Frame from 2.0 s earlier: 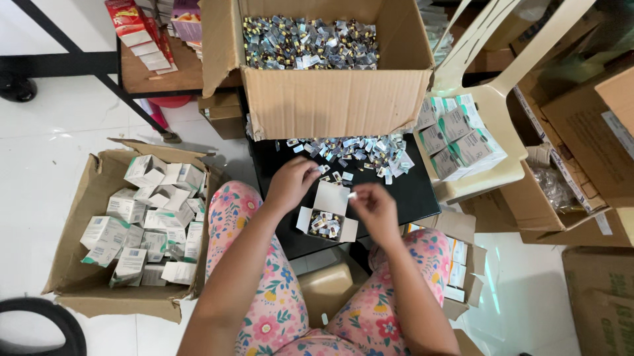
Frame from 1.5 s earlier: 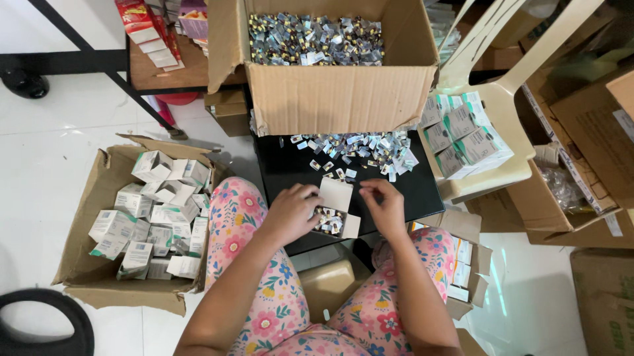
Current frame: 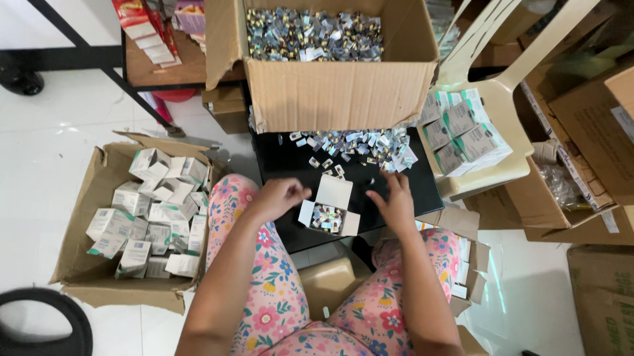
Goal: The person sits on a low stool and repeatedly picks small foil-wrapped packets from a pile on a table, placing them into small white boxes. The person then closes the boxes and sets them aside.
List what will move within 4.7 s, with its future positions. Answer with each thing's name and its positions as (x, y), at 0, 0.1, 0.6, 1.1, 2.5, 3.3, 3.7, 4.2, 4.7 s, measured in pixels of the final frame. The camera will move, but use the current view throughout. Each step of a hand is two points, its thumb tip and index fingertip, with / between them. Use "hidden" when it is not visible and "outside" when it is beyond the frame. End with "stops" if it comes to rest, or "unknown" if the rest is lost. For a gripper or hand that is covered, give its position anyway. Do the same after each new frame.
small white and green box: (327, 217) (327, 217) (335, 209) (332, 202) (336, 198) (536, 109) (490, 138) (500, 134) (484, 131)
left hand: (310, 195)/(301, 195) (309, 208)/(297, 207) (316, 201)/(306, 201) (310, 186)/(306, 196) (322, 206)/(324, 189) (340, 189)/(339, 168) (386, 179)/(381, 151) (452, 156)/(458, 121) (478, 154)/(478, 116)
right hand: (369, 192)/(380, 179) (360, 202)/(367, 202) (354, 205)/(363, 213) (359, 195)/(358, 204) (338, 218)/(338, 207) (527, 119)/(547, 113) (513, 135)/(511, 137) (500, 136)/(514, 130) (501, 142)/(504, 141)

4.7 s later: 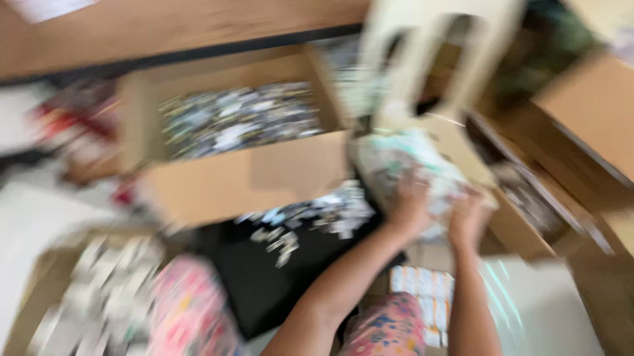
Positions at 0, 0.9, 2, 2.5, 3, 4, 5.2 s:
small white and green box: (441, 188) hidden (442, 206) stops
small white and green box: hidden (55, 351) (259, 289) (253, 268) (241, 273) (251, 265) (247, 276)
folded paper leaflet: (367, 215) (367, 215) (367, 215) (367, 215) (367, 215) (369, 230) (248, 279)
left hand: (436, 215)/(429, 177) (62, 337)/outside (243, 308)/(247, 293) (256, 301)/(252, 277) (251, 295)/(230, 280) (261, 287)/(236, 254) (258, 298)/(241, 261)
right hand: (459, 199)/(463, 198) (116, 332)/(110, 322) (286, 288)/(288, 274) (276, 273)/(276, 270) (376, 215)/(381, 210) (369, 214)/(376, 220) (261, 291)/(255, 290)

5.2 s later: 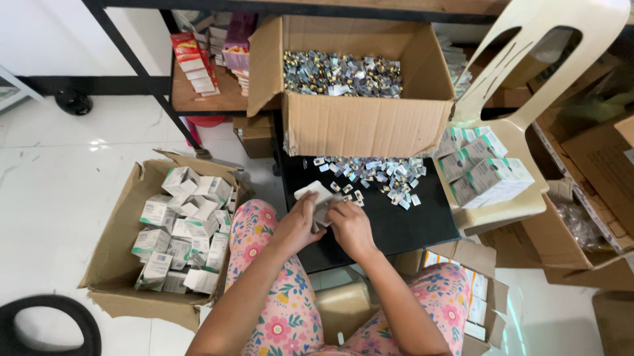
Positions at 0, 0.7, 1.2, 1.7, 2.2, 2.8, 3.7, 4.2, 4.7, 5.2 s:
small white and green box: (321, 208) (320, 211) (318, 212) (324, 205) (367, 188) (339, 218) (333, 230) (332, 224) (324, 215) (329, 167)
left hand: (323, 232)/(316, 195) (323, 233)/(316, 195) (324, 233)/(318, 197) (324, 227)/(312, 204) (319, 216)/(314, 205) (351, 234)/(347, 222) (326, 222)/(311, 205) (337, 234)/(316, 188) (324, 218)/(308, 192) (333, 185)/(318, 162)
right hand: (335, 220)/(331, 217) (335, 224)/(330, 218) (336, 221)/(329, 216) (331, 214)/(326, 207) (354, 202)/(357, 193) (357, 208)/(362, 211) (340, 223)/(344, 214) (340, 225)/(343, 212) (334, 209)/(329, 189) (351, 164)/(350, 158)

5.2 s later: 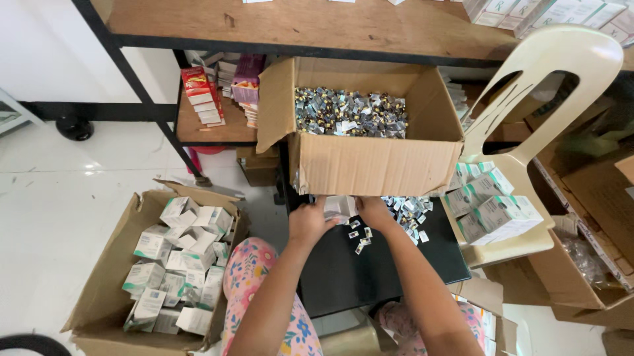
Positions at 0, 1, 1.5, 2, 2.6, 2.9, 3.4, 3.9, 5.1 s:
small white and green box: (337, 209) (330, 212) (341, 216) (367, 262) (377, 264) stops
left hand: (338, 223)/(323, 200) (332, 221)/(310, 204) (343, 226)/(321, 198) (356, 280)/(354, 236) (362, 217)/(357, 197) (378, 209)/(378, 193) (404, 231)/(405, 217) (353, 130)/(351, 82) (352, 133)/(356, 117)
right hand: (355, 200)/(354, 194) (354, 215)/(354, 207) (403, 249)/(404, 242) (399, 234)/(400, 226) (412, 216)/(412, 210) (393, 209)/(396, 205) (401, 218)/(401, 205) (378, 111)/(392, 88) (371, 143)/(371, 134)

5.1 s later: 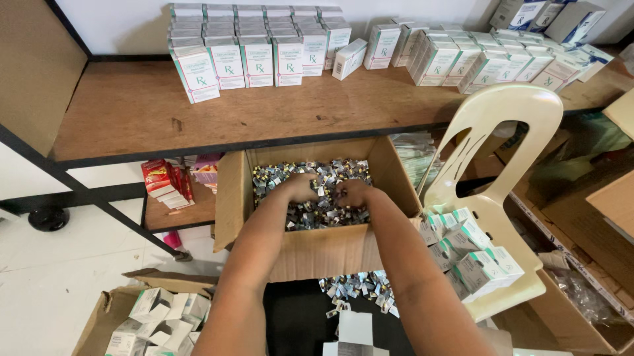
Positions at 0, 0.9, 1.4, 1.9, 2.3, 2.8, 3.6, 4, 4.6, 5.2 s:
large handful of foil packets: (326, 191) (394, 273) (362, 282) hidden hidden hidden hidden hidden hidden hidden
small bunch of foil packets: hidden hidden hidden hidden hidden hidden hidden (333, 288) (343, 347) outside
left hand: (316, 201)/(319, 183) (392, 261)/(388, 247) (356, 260)/(353, 261) (361, 266)/(355, 262) (346, 271)/(339, 261) (340, 281)/(331, 275) (337, 285)/(337, 277) (336, 282)/(334, 277) (348, 353)/(346, 350) (318, 312)/(317, 302)
right hand: (339, 206)/(338, 196) (420, 277)/(423, 274) (368, 278)/(371, 276) (360, 279)/(363, 266) (361, 279)/(364, 270) (359, 285)/(357, 277) (353, 294)/(354, 285) (358, 297)/(359, 291) outside (378, 317)/(379, 300)

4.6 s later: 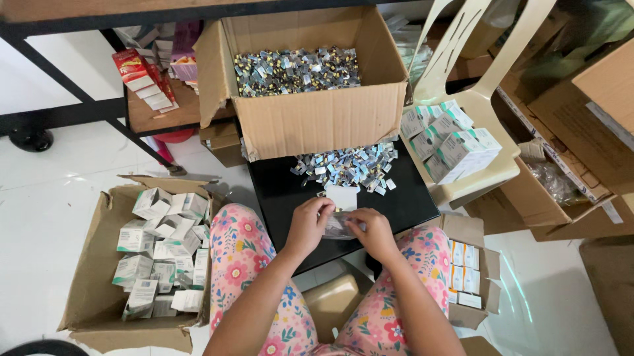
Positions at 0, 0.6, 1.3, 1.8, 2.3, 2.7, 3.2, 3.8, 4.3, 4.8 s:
small bunch of foil packets: (328, 209) (334, 224) (334, 224) (334, 224) hidden hidden hidden hidden hidden hidden
small bunch of foil packets: hidden hidden (319, 176) (306, 167) (320, 202) (323, 205) (325, 211) (324, 211) (330, 214) (329, 219)
small foil packet: hidden hidden (355, 165) (351, 189) (352, 206) (350, 202) (351, 201) (338, 206) hidden hidden
left hand: (332, 207)/(330, 206) (305, 184)/(305, 176) (314, 167)/(315, 161) (310, 168)/(311, 164) (325, 203)/(325, 197) (327, 206)/(328, 199) (328, 213)/(331, 206) (329, 212)/(332, 206) (335, 220)/(332, 204) (311, 174)/(322, 159)
right hand: (350, 221)/(350, 214) (361, 186)/(362, 172) (350, 165)/(352, 162) (354, 195)/(349, 185) (353, 212)/(349, 200) (349, 212)/(346, 200) (352, 206)/(349, 198) (340, 212)/(342, 203) (366, 194)/(368, 188) (338, 172)/(335, 157)

